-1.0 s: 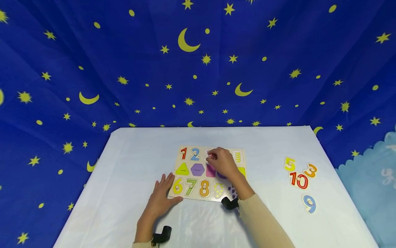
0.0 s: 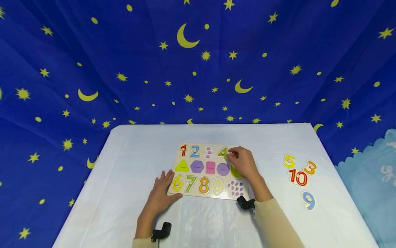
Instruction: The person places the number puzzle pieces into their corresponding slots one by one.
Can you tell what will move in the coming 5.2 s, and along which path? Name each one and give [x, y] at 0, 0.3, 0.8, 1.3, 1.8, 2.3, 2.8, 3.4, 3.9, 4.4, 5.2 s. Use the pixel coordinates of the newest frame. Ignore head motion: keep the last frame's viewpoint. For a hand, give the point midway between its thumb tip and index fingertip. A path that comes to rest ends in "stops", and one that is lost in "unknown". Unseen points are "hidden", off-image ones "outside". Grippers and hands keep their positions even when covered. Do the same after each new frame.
yellow number 5 puzzle piece: [290, 161] [290, 161] [290, 161] [290, 161] [290, 161] [290, 161] [289, 161] [288, 161] [287, 160] [285, 160] [271, 157]
right hand: [227, 154] [230, 155] [236, 155] [242, 156] [251, 157] [262, 157] [275, 156] [287, 161] [288, 161] [285, 160] [273, 157]

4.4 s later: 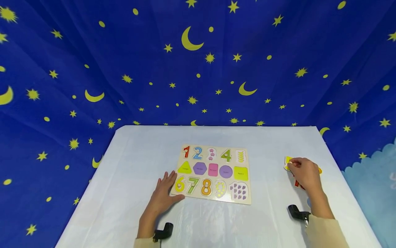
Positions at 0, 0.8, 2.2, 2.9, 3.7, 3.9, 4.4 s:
yellow number 5 puzzle piece: [289, 163] [275, 160] [257, 158] [246, 155] [240, 156] stops
right hand: [290, 164] [277, 160] [257, 156] [246, 155] [240, 155] stops

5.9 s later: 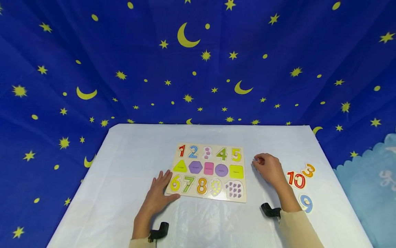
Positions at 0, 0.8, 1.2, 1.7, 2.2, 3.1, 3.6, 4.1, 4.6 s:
red number 10 puzzle piece: [296, 180] [296, 180] [296, 180] [295, 179] [294, 179] [293, 178] [288, 177] [275, 177] [266, 180]
right hand: [253, 161] [265, 166] [271, 171] [278, 171] [291, 176] [292, 179] [288, 177] [275, 177] [266, 179]

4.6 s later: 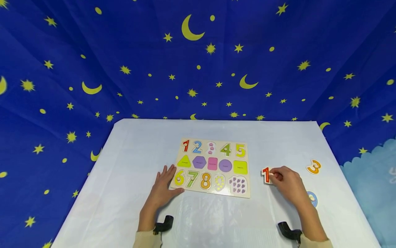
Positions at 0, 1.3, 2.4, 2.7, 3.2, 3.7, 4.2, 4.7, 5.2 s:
red number 10 puzzle piece: [270, 176] [250, 180] [237, 184] stops
right hand: [270, 175] [249, 179] [236, 185] [236, 185] [235, 186] [246, 184] [256, 184] [272, 185] [287, 188]

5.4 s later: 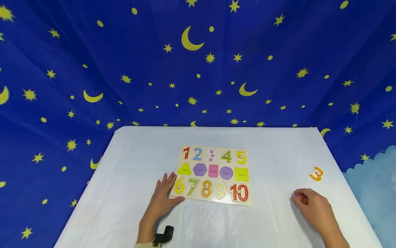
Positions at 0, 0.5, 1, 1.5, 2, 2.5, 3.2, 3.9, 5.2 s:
blue number 9 puzzle piece: hidden hidden hidden [314, 206] [311, 207] [305, 205] [297, 201] [283, 197] [262, 194]
right hand: [292, 196] [304, 201] [311, 204] [313, 208] [313, 207] [307, 204] [297, 200] [283, 197] [262, 193]

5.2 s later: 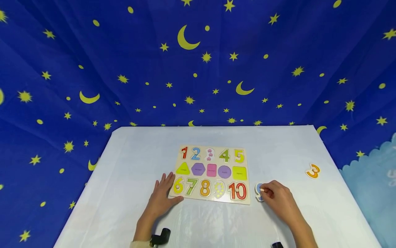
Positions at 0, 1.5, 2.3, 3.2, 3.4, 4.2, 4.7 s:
blue number 9 puzzle piece: [260, 192] [236, 188] [226, 185] [218, 186] stops
right hand: [260, 191] [236, 187] [224, 184] [216, 186] [217, 186] [221, 182] [238, 175]

